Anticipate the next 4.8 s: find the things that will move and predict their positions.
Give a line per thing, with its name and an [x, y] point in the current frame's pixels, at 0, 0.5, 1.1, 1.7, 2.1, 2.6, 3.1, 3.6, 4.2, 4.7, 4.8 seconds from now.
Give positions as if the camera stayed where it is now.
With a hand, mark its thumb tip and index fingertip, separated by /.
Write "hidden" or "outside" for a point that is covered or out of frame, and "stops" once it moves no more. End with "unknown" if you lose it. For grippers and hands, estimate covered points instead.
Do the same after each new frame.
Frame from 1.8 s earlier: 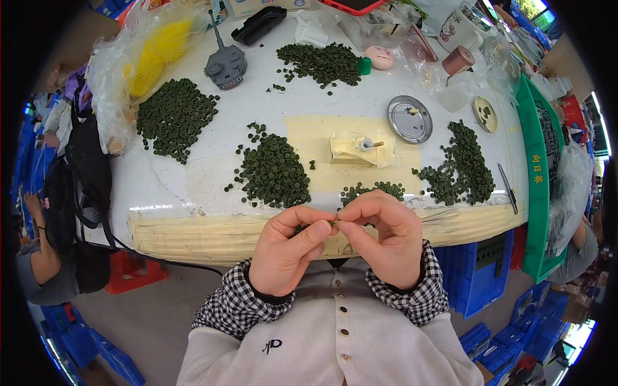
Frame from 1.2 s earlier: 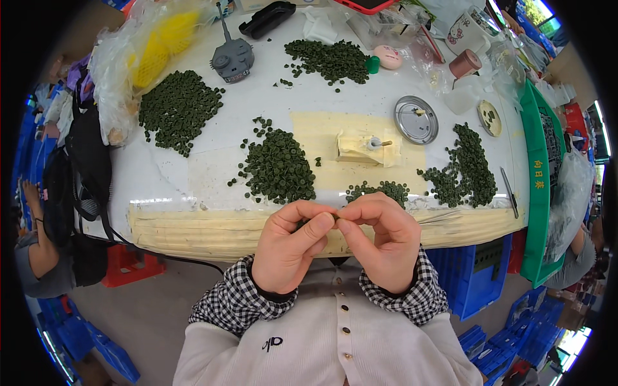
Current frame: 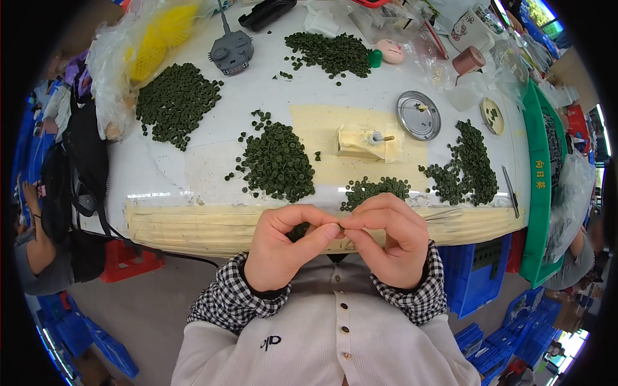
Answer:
handful of small green plastic wheels: [298, 232] [296, 233] [294, 230] [278, 226] [268, 223] [281, 229] [286, 231] [284, 232] [286, 244] hidden hidden
left hand: [332, 229]/[339, 226] [328, 229]/[331, 225] [324, 225]/[327, 225] [287, 188]/[300, 194] [270, 187]/[284, 175] [278, 198]/[302, 199] [283, 198]/[309, 200] [281, 199]/[304, 196] [297, 204]/[319, 194] [298, 208]/[318, 204] [298, 207]/[320, 199]
right hand: [349, 230]/[349, 221] [346, 231]/[346, 221] [344, 224]/[342, 213] [375, 206]/[376, 195] [365, 215]/[370, 209] [347, 216]/[352, 208] [361, 230]/[361, 218] [373, 214]/[369, 200] [357, 209]/[360, 201] stops

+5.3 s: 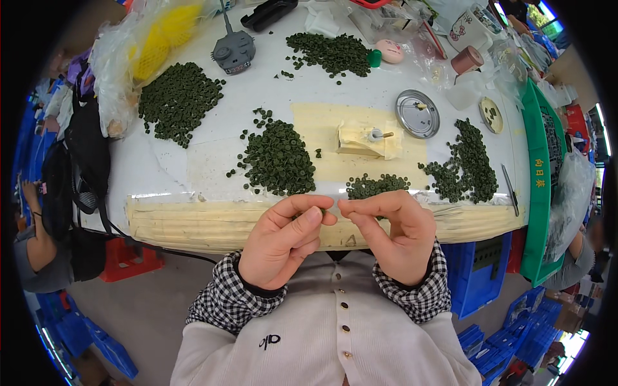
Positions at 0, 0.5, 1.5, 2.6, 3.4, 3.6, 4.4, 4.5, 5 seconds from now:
handful of small green plastic wheels: hidden [303, 223] hidden [306, 234] [303, 232] [303, 236] [299, 237] [299, 237] [281, 231]
small green plastic wheel: [323, 211] [335, 219] [334, 213] [348, 229] [347, 231] [346, 231] [344, 231] [343, 231] hidden
left hand: [311, 212]/[326, 201] [322, 221]/[331, 213] [321, 215]/[328, 205] [338, 230]/[348, 225] [333, 232]/[341, 228] [336, 235]/[343, 231] [333, 234]/[339, 228] [333, 234]/[338, 228] [285, 194]/[297, 199]
right hand: [356, 216]/[356, 205] [350, 222]/[346, 211] [342, 225]/[342, 213] [358, 231]/[358, 220] [352, 234]/[357, 226] [350, 234]/[358, 226] [351, 237]/[353, 228] [350, 237]/[351, 228] [382, 211]/[385, 193]

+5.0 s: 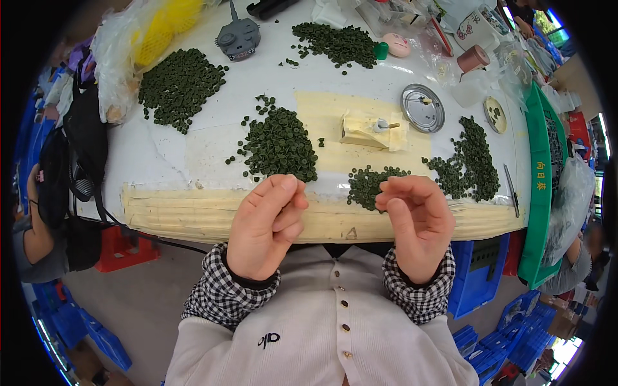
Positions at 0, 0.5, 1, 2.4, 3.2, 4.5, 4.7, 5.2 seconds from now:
handful of small green plastic wheels: [280, 221] [262, 214] [298, 216] hidden hidden [320, 208] [321, 208] [316, 214]
small green plastic wheel: hidden hidden hidden [344, 203] hidden [352, 206] [352, 206] [358, 207]
left hand: [285, 183]/[298, 188] [265, 181]/[278, 160] [299, 184]/[324, 180] [332, 198]/[347, 197] [345, 201]/[359, 205] [340, 209]/[349, 199] [338, 209]/[349, 199] [346, 216]/[348, 205]
right hand: [385, 203]/[389, 185] [381, 202]/[386, 195] [398, 192]/[403, 187] [381, 212]/[387, 200] [371, 213]/[377, 203] [371, 215]/[368, 198] [372, 216]/[368, 200] [372, 215]/[372, 194]

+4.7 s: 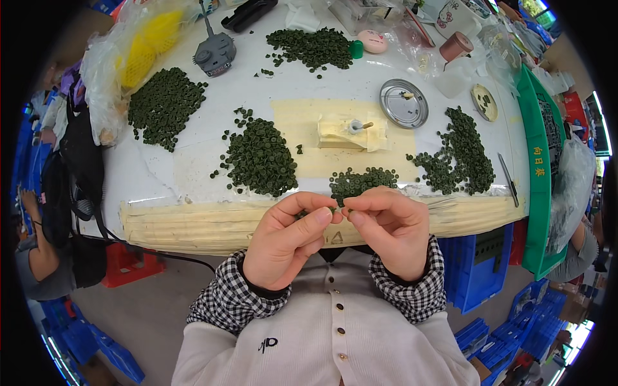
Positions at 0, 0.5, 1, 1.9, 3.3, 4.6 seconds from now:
handful of small green plastic wheels: [301, 215] [297, 222] [294, 222] [303, 229] [294, 231] [214, 206]
small green plastic wheel: [333, 210] [339, 212] [338, 213] [344, 234] [336, 226] hidden
left hand: [319, 214]/[330, 204] [327, 221]/[329, 210] [331, 220]/[331, 209] [335, 238]/[338, 230] [325, 228]/[329, 225] [194, 177]/[216, 195]
right hand: [355, 219]/[348, 204] [355, 218]/[351, 198] [352, 219]/[352, 198] [349, 233]/[353, 223] [348, 228]/[349, 219] [339, 202]/[349, 202]

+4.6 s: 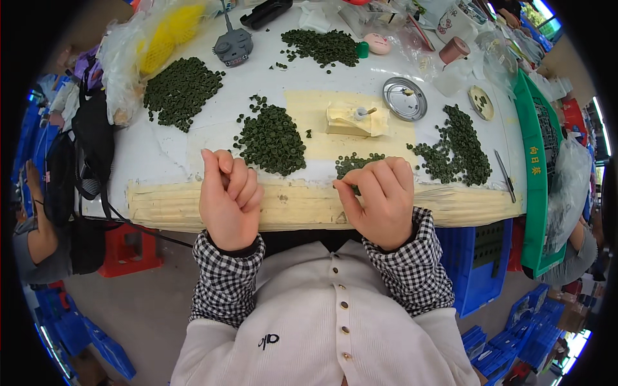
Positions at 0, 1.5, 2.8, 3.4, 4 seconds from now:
handful of small green plastic wheels: [225, 179] hidden [311, 180] [316, 184] [312, 188]
small green plastic wheel: hidden [315, 167] [341, 175] [352, 179] [355, 181]
left hand: [208, 151]/[229, 168] [304, 164]/[323, 155] [333, 179]/[340, 166] [345, 185]/[348, 172] [351, 192]/[348, 177]
right hand: [344, 183]/[353, 182] [369, 194]/[372, 185] [373, 179]/[374, 169] [374, 180]/[373, 170] [368, 185]/[369, 172]

